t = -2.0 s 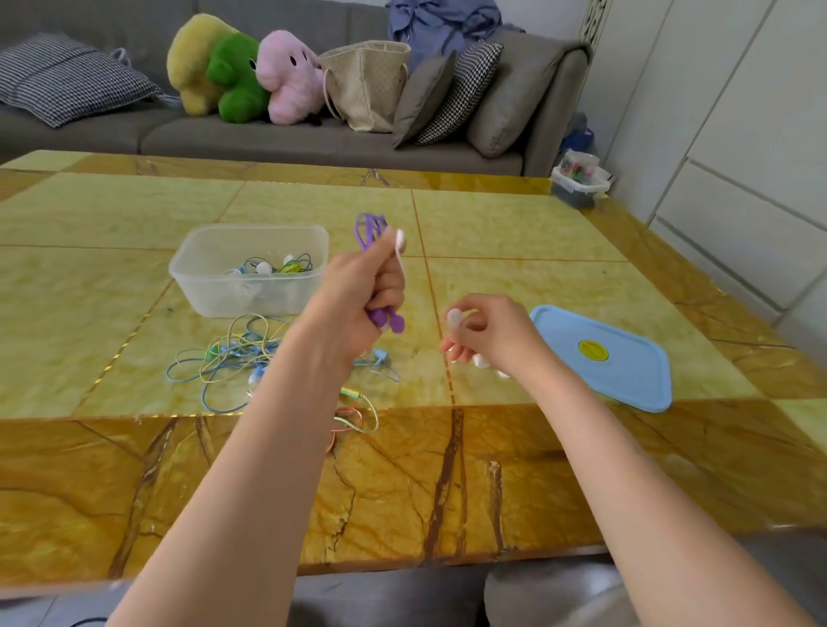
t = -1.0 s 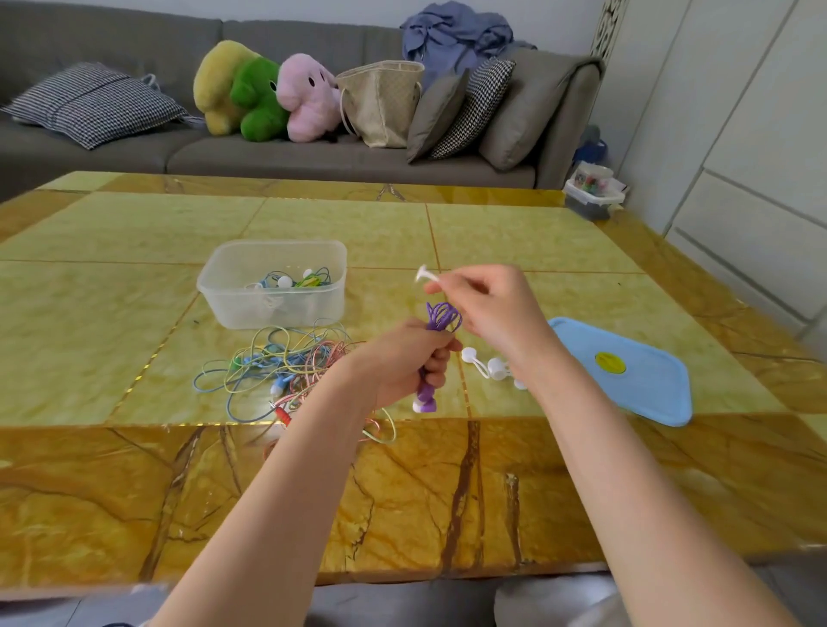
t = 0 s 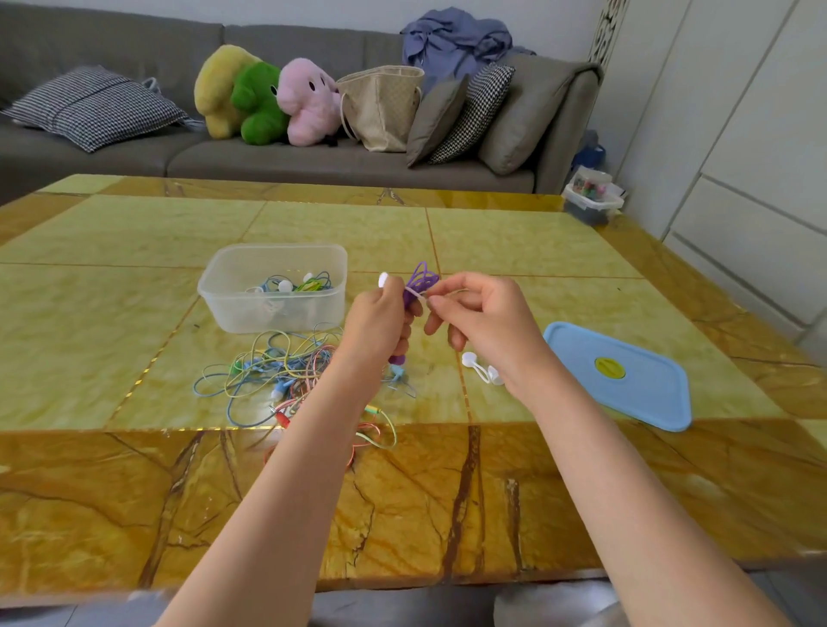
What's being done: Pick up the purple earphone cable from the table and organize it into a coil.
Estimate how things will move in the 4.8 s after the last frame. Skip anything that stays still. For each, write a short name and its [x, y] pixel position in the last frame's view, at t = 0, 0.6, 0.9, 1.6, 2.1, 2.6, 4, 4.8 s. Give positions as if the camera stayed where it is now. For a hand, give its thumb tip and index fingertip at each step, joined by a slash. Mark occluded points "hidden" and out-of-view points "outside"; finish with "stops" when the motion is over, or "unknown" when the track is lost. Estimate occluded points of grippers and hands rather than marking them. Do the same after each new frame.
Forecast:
purple earphone cable: [413, 292] [421, 331] [419, 329] [427, 321] [441, 357] [410, 308] [412, 316] [415, 310]
white magnetic cable tie: [406, 290] [422, 335] [427, 325] [433, 328] [444, 344] [422, 323] [427, 295] [427, 290]
left hand: [398, 287]/[417, 315] [418, 318]/[406, 349] [427, 313]/[427, 329] [434, 304]/[432, 322] [449, 347]/[445, 355] [413, 291]/[423, 308] [419, 300]/[426, 288] [423, 300]/[430, 285]
right hand: [434, 301]/[424, 301] [427, 335]/[409, 320] [443, 319]/[435, 333] [442, 316]/[442, 303] [428, 329]/[429, 317] [426, 320]/[405, 293] [421, 292]/[424, 296] [422, 295]/[433, 295]

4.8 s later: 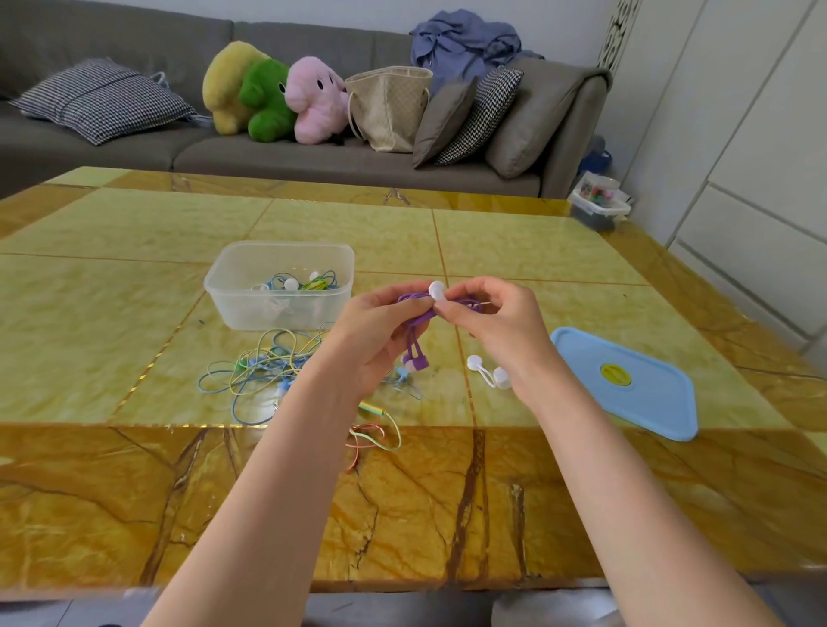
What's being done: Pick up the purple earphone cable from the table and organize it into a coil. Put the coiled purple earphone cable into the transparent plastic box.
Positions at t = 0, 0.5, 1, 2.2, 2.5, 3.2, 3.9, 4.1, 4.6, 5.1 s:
purple earphone cable: [424, 312] [429, 316] [416, 301] [422, 287] [330, 238] [282, 283] stops
white magnetic cable tie: [437, 292] [441, 294] [439, 291] [442, 282] [357, 229] [290, 284] stops
light blue earphone cable: [403, 381] [403, 381] [403, 381] [403, 381] [403, 381] [403, 381] [427, 285] [388, 344] [412, 297] [402, 302]
tangled bunch of pink, yellow and blue earphones: [280, 375] [280, 375] [280, 375] [280, 375] [280, 375] [280, 375] [330, 418] [336, 419] [358, 402] [299, 392]
left hand: [431, 302]/[438, 287] [438, 304]/[450, 289] [439, 298]/[440, 292] [424, 297]/[414, 270] [282, 270]/[292, 252] [376, 344]/[393, 342] [365, 313]/[373, 310] [383, 290]/[391, 287] [376, 348]/[374, 328] [313, 312]/[335, 302]
right hand: [431, 297]/[441, 297] [441, 286]/[452, 283] [436, 291]/[439, 285] [441, 281]/[441, 278] [351, 238]/[357, 233] [393, 378]/[405, 367] [496, 263]/[498, 262] [425, 320]/[424, 283] [422, 262]/[419, 263] [429, 265]/[427, 264]

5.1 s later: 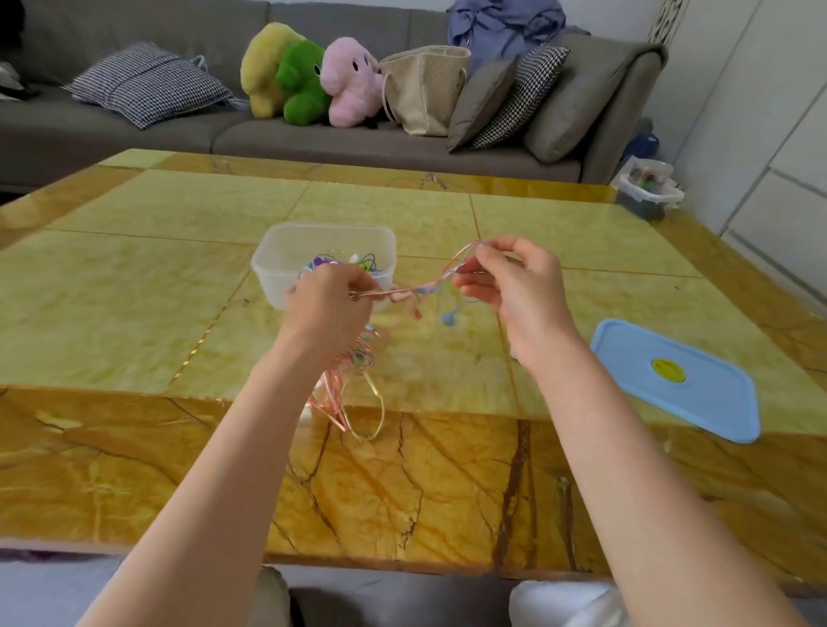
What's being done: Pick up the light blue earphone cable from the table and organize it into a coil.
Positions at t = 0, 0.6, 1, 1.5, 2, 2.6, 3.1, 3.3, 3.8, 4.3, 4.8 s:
light blue earphone cable: [446, 287] [464, 353] [430, 383] [449, 311] [480, 278] [495, 219] [499, 243] [513, 237] [504, 245] [488, 355] [462, 323]
tangled bunch of pink, yellow and blue earphones: [346, 372] [351, 381] [343, 395] [355, 378] [305, 363] [317, 376] stops
left hand: [359, 294]/[380, 284] [383, 281]/[359, 308] [384, 334]/[395, 317] [369, 349]/[362, 280] [400, 336]/[417, 300] [376, 249]/[385, 262] [430, 197]/[462, 208] [440, 240]/[468, 257] [498, 236]/[521, 269] [555, 252]/[584, 285] [506, 264]/[524, 271]
right hand: [479, 248]/[479, 247] [468, 305]/[453, 305] [392, 347]/[390, 347] [447, 250]/[434, 275] [529, 218]/[513, 226] [511, 176]/[510, 200] [485, 260]/[467, 259] [493, 269]/[474, 279] [509, 279]/[495, 252] [538, 266]/[528, 280] [477, 319]/[477, 336]

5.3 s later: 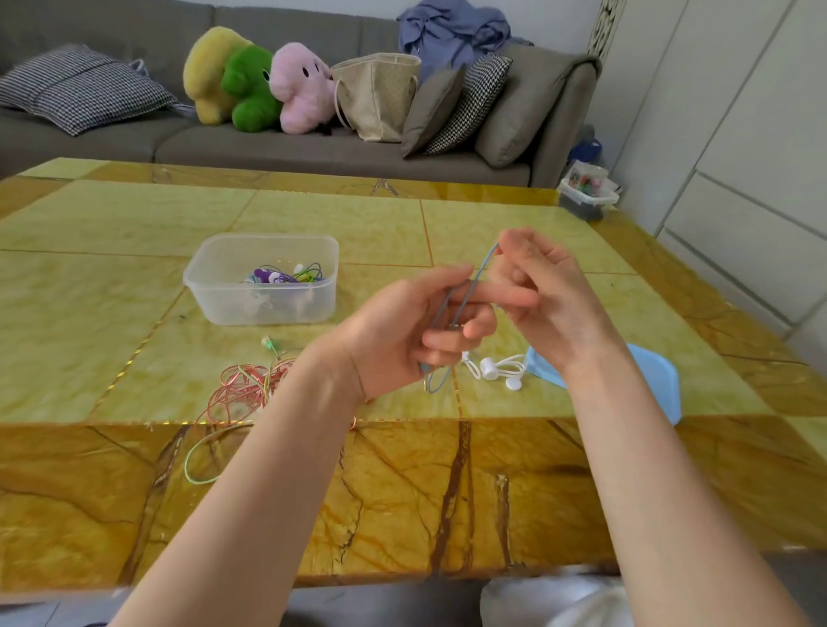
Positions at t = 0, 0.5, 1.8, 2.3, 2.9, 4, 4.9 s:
light blue earphone cable: [455, 310] [429, 291] [442, 327] [468, 306] [425, 311] [397, 271] [416, 268]
left hand: [481, 275]/[536, 305] [440, 224]/[478, 213] [462, 300]/[488, 325] [492, 255]/[567, 281] [441, 269]/[469, 283] [386, 225]/[412, 212] [425, 263]/[444, 293]
right hand: [503, 232]/[502, 249] [416, 311]/[433, 348] [448, 310]/[458, 327] [470, 299]/[470, 316] [450, 303]/[446, 321] [430, 311]/[420, 325] [465, 284]/[460, 291]

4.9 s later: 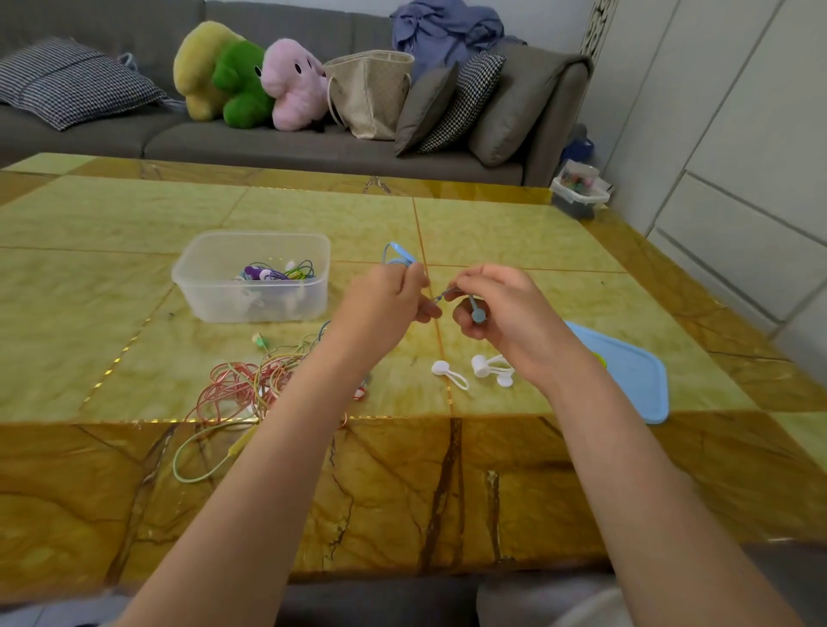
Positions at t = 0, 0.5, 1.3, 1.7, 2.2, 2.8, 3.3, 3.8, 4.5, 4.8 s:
light blue earphone cable: [407, 265] [411, 289] [395, 264] [406, 261] [417, 252] [417, 236] [402, 252] [383, 242] [392, 270] [370, 241]
left hand: [416, 260]/[435, 290] [429, 288]/[436, 312] [408, 276]/[422, 276] [416, 265]/[430, 263] [428, 257]/[434, 257] [429, 245]/[424, 253] [412, 263]/[417, 267] [389, 249]/[401, 255] [417, 230]/[454, 242] [361, 196]/[396, 185]
right hand: [455, 281]/[450, 288] [454, 275]/[448, 279] [460, 244]/[455, 249] [429, 293]/[434, 286] [426, 289]/[424, 282] [431, 277]/[426, 271] [439, 273]/[438, 266] [434, 301]/[420, 300] [449, 248]/[414, 264] [404, 297]/[381, 313]

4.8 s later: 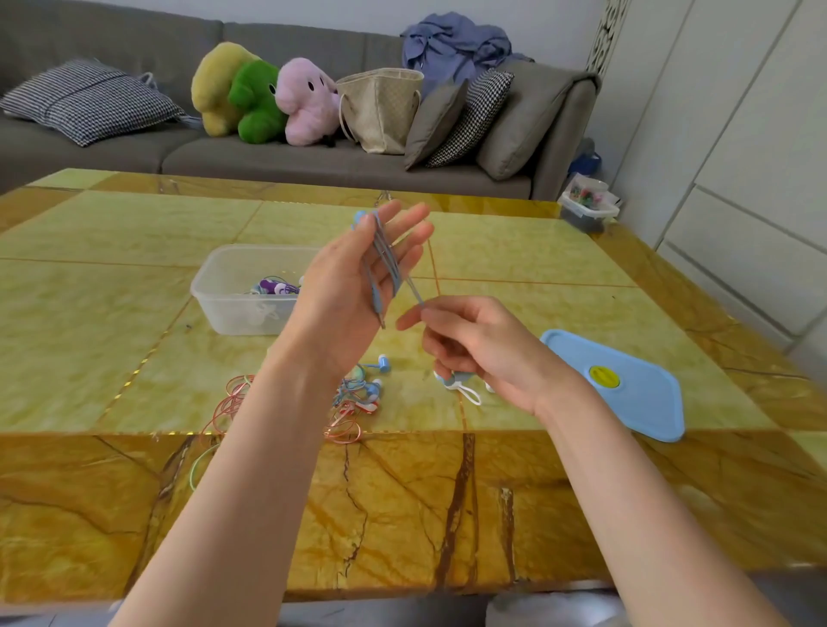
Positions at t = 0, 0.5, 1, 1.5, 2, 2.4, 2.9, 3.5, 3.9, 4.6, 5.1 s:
light blue earphone cable: [386, 259] [416, 297] [407, 347] [394, 367] [420, 355] [425, 358] [428, 348] [467, 355] [468, 354] [470, 333] [457, 356]
left hand: [378, 215]/[411, 204] [429, 292]/[442, 329] [432, 328]/[449, 348] [433, 349]/[433, 366] [451, 358]/[471, 373] [440, 317]/[425, 353] [441, 302]/[428, 318] [459, 341]/[445, 366] [458, 360]/[449, 369] [468, 339]/[472, 367] [474, 322]/[498, 360]
right hand: [419, 313]/[396, 329] [431, 328]/[423, 327] [419, 339]/[402, 305] [404, 354]/[392, 317] [439, 356]/[434, 346] [424, 350]/[428, 355] [409, 356]/[408, 325] [462, 363]/[456, 356] [472, 359]/[458, 345] [461, 329]/[465, 325] [459, 341]/[454, 333]

